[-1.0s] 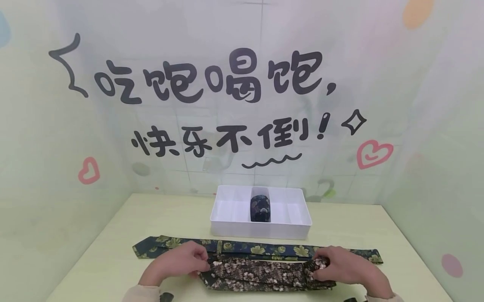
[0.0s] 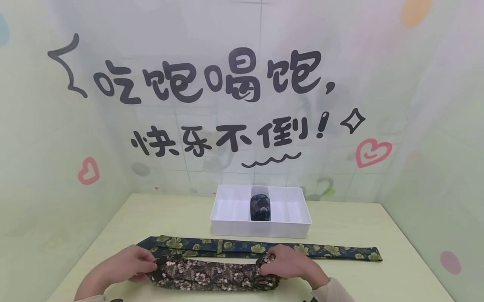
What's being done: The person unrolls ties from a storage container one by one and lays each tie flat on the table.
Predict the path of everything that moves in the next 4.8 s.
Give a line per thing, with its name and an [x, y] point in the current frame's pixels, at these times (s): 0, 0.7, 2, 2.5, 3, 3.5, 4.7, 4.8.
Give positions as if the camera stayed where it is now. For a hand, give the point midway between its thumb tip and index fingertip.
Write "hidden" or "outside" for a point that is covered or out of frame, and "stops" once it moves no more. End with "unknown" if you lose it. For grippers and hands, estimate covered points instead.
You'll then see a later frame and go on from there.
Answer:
brown floral tie: [212, 275] [197, 277] [199, 274] [200, 274] [205, 274] [208, 274] [212, 274] [212, 274]
left hand: [148, 268] [133, 270] [153, 262] stops
right hand: [260, 268] [239, 268] [237, 266] [239, 271] [252, 272] [252, 270] [266, 274] [267, 274]

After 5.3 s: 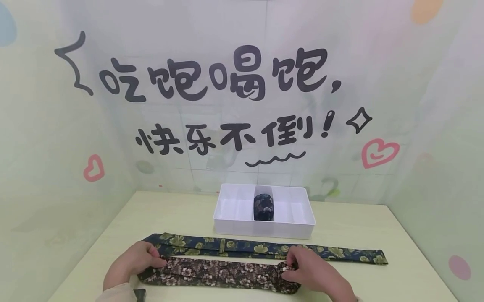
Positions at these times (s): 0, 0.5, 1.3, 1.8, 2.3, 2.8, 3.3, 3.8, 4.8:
brown floral tie: [219, 273] [224, 274] [229, 275] [231, 275] [236, 275] [237, 275] [240, 275] [242, 275] [246, 275]
right hand: [279, 270] [289, 271] [297, 275] [306, 281] [306, 280] [310, 277] [320, 281] [323, 281] [340, 285]

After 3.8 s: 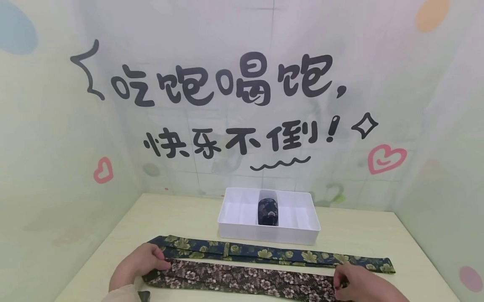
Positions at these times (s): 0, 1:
right hand: [328, 288] [346, 293]

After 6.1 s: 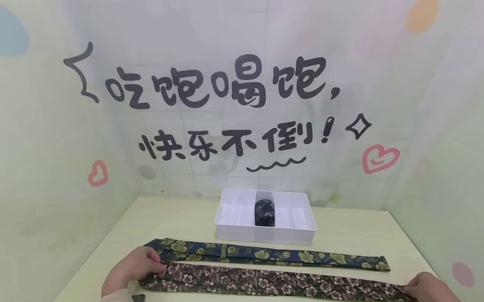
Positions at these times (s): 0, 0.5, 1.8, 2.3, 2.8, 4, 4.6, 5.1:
navy tie with red flowers: [265, 213] [265, 213] [265, 213] [265, 213] [265, 213] [263, 212] [265, 208] [270, 191]
left hand: [157, 263] [176, 221] [238, 205] [243, 207] stops

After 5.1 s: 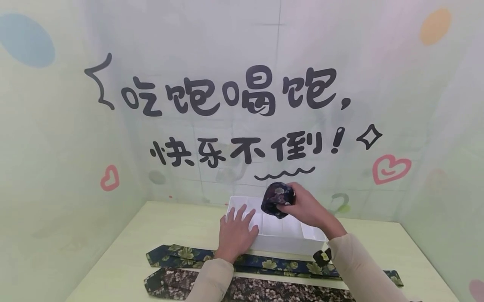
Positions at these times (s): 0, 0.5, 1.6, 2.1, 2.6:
navy tie with red flowers: [278, 200] [283, 224] [271, 293] [266, 300] hidden
right hand: [273, 198] [278, 222] [270, 294] outside unknown

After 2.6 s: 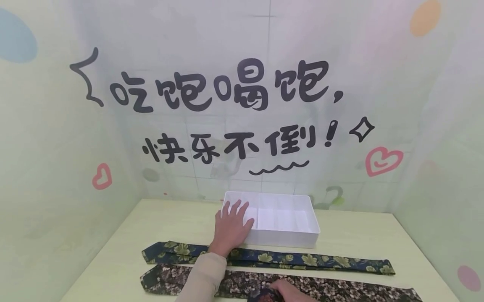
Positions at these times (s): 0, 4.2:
left hand: [242, 211] outside

